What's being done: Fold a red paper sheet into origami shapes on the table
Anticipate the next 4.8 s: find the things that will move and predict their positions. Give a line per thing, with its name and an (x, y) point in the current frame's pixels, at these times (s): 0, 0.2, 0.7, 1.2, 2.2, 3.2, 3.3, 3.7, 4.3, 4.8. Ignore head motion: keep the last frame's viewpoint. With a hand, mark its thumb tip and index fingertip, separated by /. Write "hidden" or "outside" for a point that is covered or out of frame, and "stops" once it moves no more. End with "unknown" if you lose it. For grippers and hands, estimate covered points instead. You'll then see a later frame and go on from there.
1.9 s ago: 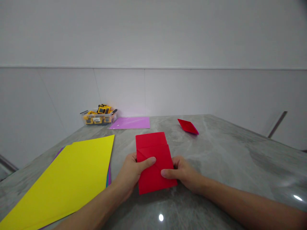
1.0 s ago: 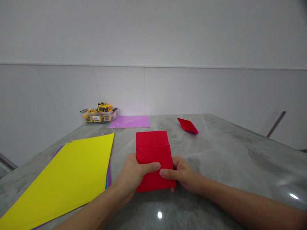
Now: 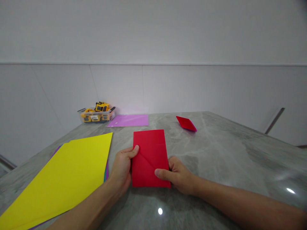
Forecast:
folded red paper sheet: (150, 158) (152, 158) (152, 158) (151, 159) (156, 161) (149, 157) (150, 157) (147, 157) (146, 152) (146, 152)
left hand: (143, 147)/(146, 144) (143, 147)/(146, 145) (140, 147)/(143, 150) (139, 145)/(144, 148) (161, 165)/(159, 162) (156, 162)/(154, 157) (157, 163)/(154, 158) (153, 157)/(152, 157) (149, 151)/(147, 150) (153, 158)/(150, 149)
right hand: (156, 173)/(158, 182) (157, 172)/(155, 181) (158, 172)/(156, 181) (156, 173)/(164, 184) (159, 175)/(151, 167) (154, 167)/(163, 179) (154, 168)/(163, 181) (155, 171)/(163, 183) (153, 172)/(162, 179) (152, 169)/(160, 175)

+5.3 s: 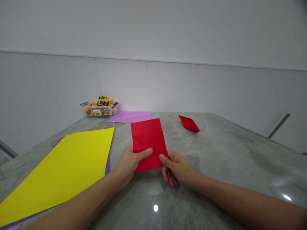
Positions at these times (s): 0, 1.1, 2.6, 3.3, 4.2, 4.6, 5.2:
folded red paper sheet: (149, 144) (137, 124) (164, 179) (155, 175) (157, 175) (157, 173) (156, 176)
left hand: (155, 150)/(154, 147) (132, 133)/(133, 134) (155, 150)/(158, 153) (152, 144)/(155, 152) (159, 153)/(160, 158) (158, 153)/(159, 156) (158, 155)/(158, 159)
right hand: (158, 155)/(162, 173) (175, 140)/(171, 142) (157, 167)/(148, 163) (158, 166)/(154, 160) (161, 169)/(156, 159) (161, 166)/(156, 156) (159, 170)/(153, 160)

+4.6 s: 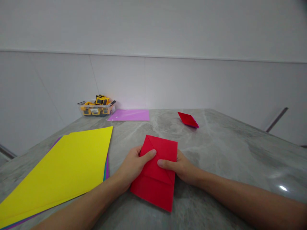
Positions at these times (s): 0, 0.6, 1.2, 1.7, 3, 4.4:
folded red paper sheet: (157, 171) (156, 173) (158, 170) (154, 163) (151, 162) (150, 161)
left hand: (158, 150)/(158, 153) (158, 152)/(158, 156) (159, 151)/(157, 151) (151, 142)/(150, 153) (157, 157)/(155, 152) (156, 161)/(155, 155)
right hand: (160, 164)/(155, 154) (159, 167)/(152, 158) (157, 156)/(155, 161) (154, 162)/(152, 164) (156, 165)/(165, 178) (155, 166)/(163, 178)

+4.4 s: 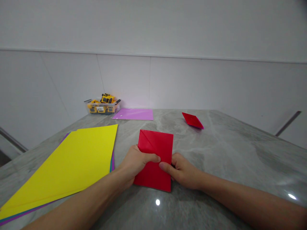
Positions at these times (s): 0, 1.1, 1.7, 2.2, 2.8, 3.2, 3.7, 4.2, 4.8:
left hand: (160, 160)/(159, 154) (160, 159)/(159, 153) (160, 157)/(159, 152) (159, 154)/(158, 151) (158, 151)/(159, 149) (157, 149)/(158, 149) (155, 147)/(156, 146) (157, 148)/(159, 145) (157, 146)/(157, 146)

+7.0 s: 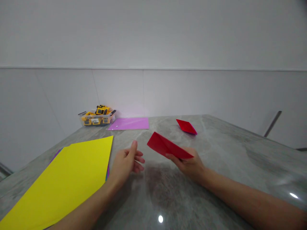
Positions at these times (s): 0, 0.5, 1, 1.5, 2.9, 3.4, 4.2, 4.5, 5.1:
folded red paper sheet: (168, 147) (159, 170) (160, 174) (167, 158) (155, 165) (155, 170) (155, 171) (154, 171) (157, 168)
left hand: (138, 142)/(145, 158) (159, 165)/(160, 164) (163, 173)/(166, 173) (158, 165)/(148, 178) (153, 159)/(154, 165) (142, 164)/(144, 145) (148, 199)/(156, 161) (149, 197)/(155, 161) (151, 192)/(157, 165)
right hand: (167, 158)/(165, 159) (167, 159)/(160, 167) (163, 169)/(156, 165) (168, 154)/(163, 151) (163, 150)/(159, 152) (169, 183)/(148, 177) (162, 181)/(159, 180) (159, 175)/(161, 178) (158, 165)/(163, 171)

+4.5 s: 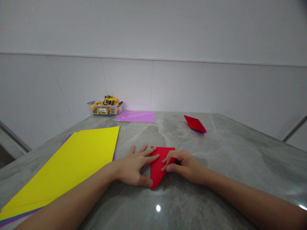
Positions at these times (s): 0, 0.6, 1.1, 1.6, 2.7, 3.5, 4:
folded red paper sheet: (160, 164) (163, 162) (169, 149) (165, 150) (169, 149) stops
left hand: (153, 188)/(161, 155) (155, 184)/(163, 159) (167, 163)/(168, 157) (166, 162)/(158, 165) (158, 149)/(155, 155) (163, 152)/(159, 146) (165, 154)/(168, 149)
right hand: (165, 169)/(166, 171) (165, 159)/(169, 165) (176, 144)/(176, 154) (175, 155)/(169, 161) (174, 148)/(173, 158) (175, 148)/(177, 157) (174, 148)/(177, 159)

